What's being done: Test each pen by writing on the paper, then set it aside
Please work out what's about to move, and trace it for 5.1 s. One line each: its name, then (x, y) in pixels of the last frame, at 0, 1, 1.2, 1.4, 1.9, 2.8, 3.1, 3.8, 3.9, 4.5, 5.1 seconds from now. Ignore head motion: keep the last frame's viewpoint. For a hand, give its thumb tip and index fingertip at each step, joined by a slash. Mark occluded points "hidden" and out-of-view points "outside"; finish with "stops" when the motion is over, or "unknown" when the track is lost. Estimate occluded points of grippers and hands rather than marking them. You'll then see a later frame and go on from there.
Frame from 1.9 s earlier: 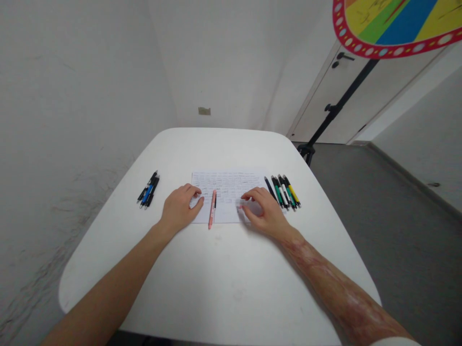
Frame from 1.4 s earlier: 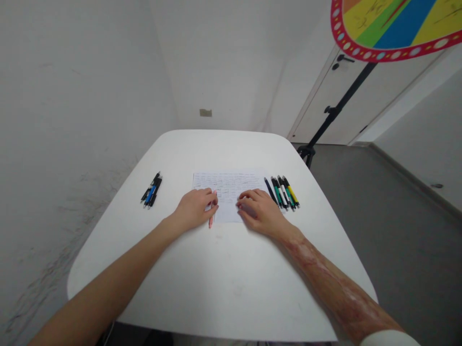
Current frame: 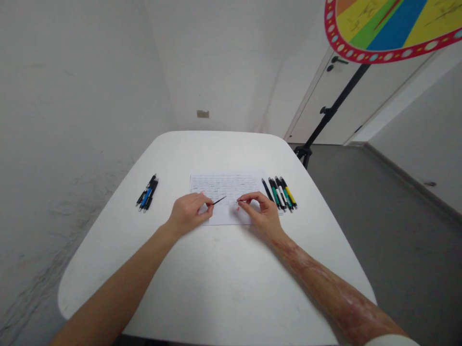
pink pen: (201, 206) (201, 206) (201, 206) (201, 206) (201, 206) (210, 210) (213, 206) (217, 204) (217, 203) (217, 201) (221, 203)
thin black ink refill: (218, 201) (226, 207) (226, 207) (226, 208) (226, 209) (236, 202) (245, 196) (256, 190) (256, 191) (251, 193) (238, 201)
left hand: (211, 204)/(212, 207) (216, 210)/(218, 212) (216, 210)/(218, 212) (217, 210)/(218, 212) (218, 210)/(219, 213) (216, 206)/(208, 207) (209, 211)/(206, 212) (212, 206)/(210, 208) (212, 206)/(211, 208) (211, 203)/(211, 203) (215, 206)/(215, 206)
right hand: (240, 202)/(241, 201) (238, 205)/(239, 203) (238, 205)/(239, 202) (236, 206)/(236, 205) (235, 207)/(235, 205) (240, 202)/(240, 200) (249, 194)/(251, 192) (262, 189)/(264, 187) (262, 189)/(264, 188) (256, 191)/(258, 190) (239, 205)/(239, 197)

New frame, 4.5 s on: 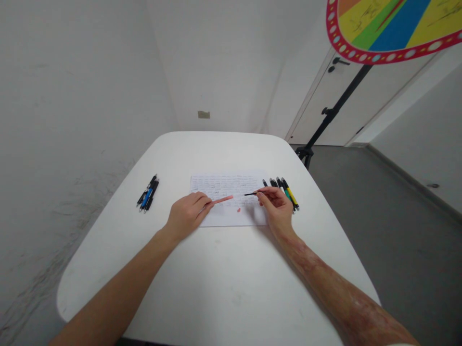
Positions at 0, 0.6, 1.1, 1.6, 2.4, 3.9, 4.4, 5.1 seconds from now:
pink pen: (218, 202) (223, 204) (223, 205) (224, 205) (224, 205) (225, 204) (226, 206) (229, 209)
thin black ink refill: (253, 194) (239, 202) hidden hidden hidden hidden hidden hidden
left hand: (212, 204)/(212, 204) (217, 207)/(216, 206) (217, 208)/(215, 207) (218, 208)/(216, 207) (218, 208)/(216, 207) (217, 207)/(215, 206) (218, 208)/(216, 208) (220, 210)/(219, 209)
right hand: (258, 192)/(260, 191) (240, 206)/(240, 198) (244, 203)/(242, 203) (245, 203)/(243, 203) (240, 207)/(238, 201) (242, 204)/(242, 202) (242, 203)/(242, 207) (244, 204)/(250, 218)

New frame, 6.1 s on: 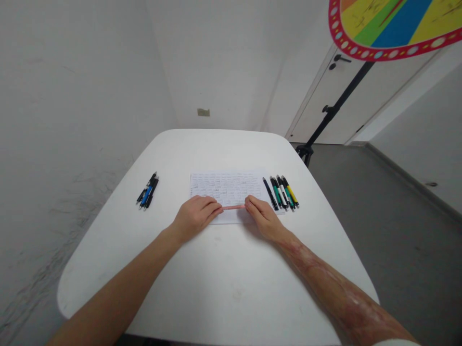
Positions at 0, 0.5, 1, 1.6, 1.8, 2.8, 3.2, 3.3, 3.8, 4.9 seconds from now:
pink pen: (231, 208) (233, 199) (254, 194) (271, 184) (271, 184) (273, 186) (261, 197) (265, 199) (266, 203) (268, 203)
left hand: (222, 210)/(221, 208) (218, 206)/(217, 205) (216, 206)/(216, 202) (221, 223)/(222, 208) stops
right hand: (246, 203)/(251, 214) (249, 197)/(244, 198) (251, 194)/(245, 190) (292, 163)/(283, 186) (291, 163)/(283, 188) (274, 162)/(275, 184) (252, 186)/(246, 193) (247, 193)/(248, 194) (250, 200)/(257, 205) (252, 199)/(259, 204)

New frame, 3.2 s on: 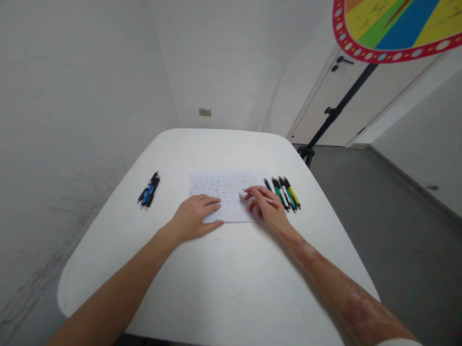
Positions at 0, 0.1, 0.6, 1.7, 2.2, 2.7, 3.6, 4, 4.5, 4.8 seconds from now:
pink pen: (263, 198) (267, 200) (268, 204) (269, 203) (270, 203) (270, 202) (267, 201) (268, 192) (276, 189) (275, 193)
right hand: (254, 186)/(247, 193) (249, 194)/(249, 195) (251, 200)/(259, 205) (254, 199)/(260, 205) (253, 200)/(261, 205) (255, 200)/(262, 205) (252, 196)/(255, 199) (260, 197)/(257, 179) (273, 200)/(265, 180) (270, 205)/(262, 188)

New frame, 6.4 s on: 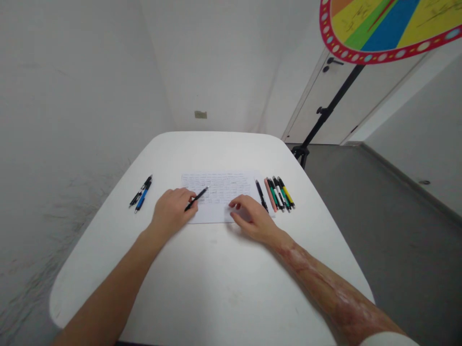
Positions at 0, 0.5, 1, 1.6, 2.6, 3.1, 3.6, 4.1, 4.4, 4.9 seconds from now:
black click pen: (196, 199) (218, 212) (220, 209) (219, 210) (217, 210) (216, 212) (215, 210) (210, 204) stops
small silver pen tip: hidden hidden hidden hidden (233, 208) (232, 208) (236, 205) (240, 201) (238, 203) (238, 204)
left hand: (194, 201)/(193, 200) (218, 213)/(219, 212) (216, 213)/(218, 211) (216, 214)/(218, 210) (216, 213)/(213, 210) (217, 216)/(212, 212) (214, 212)/(211, 212) (210, 207)/(207, 205) stops
right hand: (232, 214)/(230, 209) (234, 208)/(236, 217) (236, 208)/(237, 217) (234, 210)/(233, 215) (233, 211)/(230, 212) (232, 211)/(225, 208) (237, 207)/(229, 204) (243, 202)/(234, 199) (241, 205)/(236, 205) (240, 208)/(234, 205)

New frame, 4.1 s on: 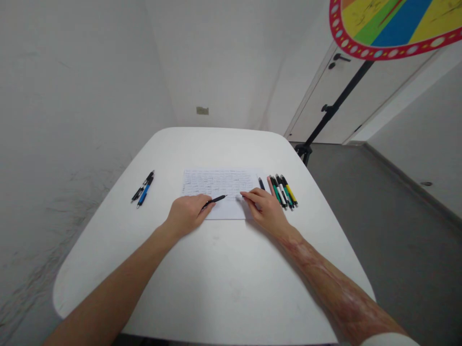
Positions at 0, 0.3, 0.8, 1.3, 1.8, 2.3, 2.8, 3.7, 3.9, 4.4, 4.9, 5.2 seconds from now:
black click pen: (213, 201) (212, 202) (213, 204) (219, 209) (202, 199) (199, 208) stops
thin black ink refill: hidden hidden hidden (235, 206) (240, 193) (234, 200) (229, 201) (213, 203) (213, 204) (213, 204) (212, 201) (213, 200)
left hand: (212, 204)/(210, 202) (213, 204)/(210, 203) (214, 206)/(211, 204) (219, 213)/(215, 210) (204, 200)/(200, 204) (203, 198)/(192, 211) (214, 207)/(212, 208) (208, 209)/(202, 211) (191, 192)/(191, 189) (192, 193)/(193, 190) (213, 202)/(207, 205) (212, 202)/(207, 204)
right hand: (246, 199)/(237, 196) (244, 202)/(239, 202) (242, 205)/(237, 202) (238, 206)/(236, 208) (255, 192)/(254, 195) (249, 195)/(249, 200) (244, 198)/(245, 201) (243, 202)/(243, 205) (261, 190)/(258, 193) (255, 194)/(253, 194) (226, 209)/(224, 207) (226, 208)/(223, 207)

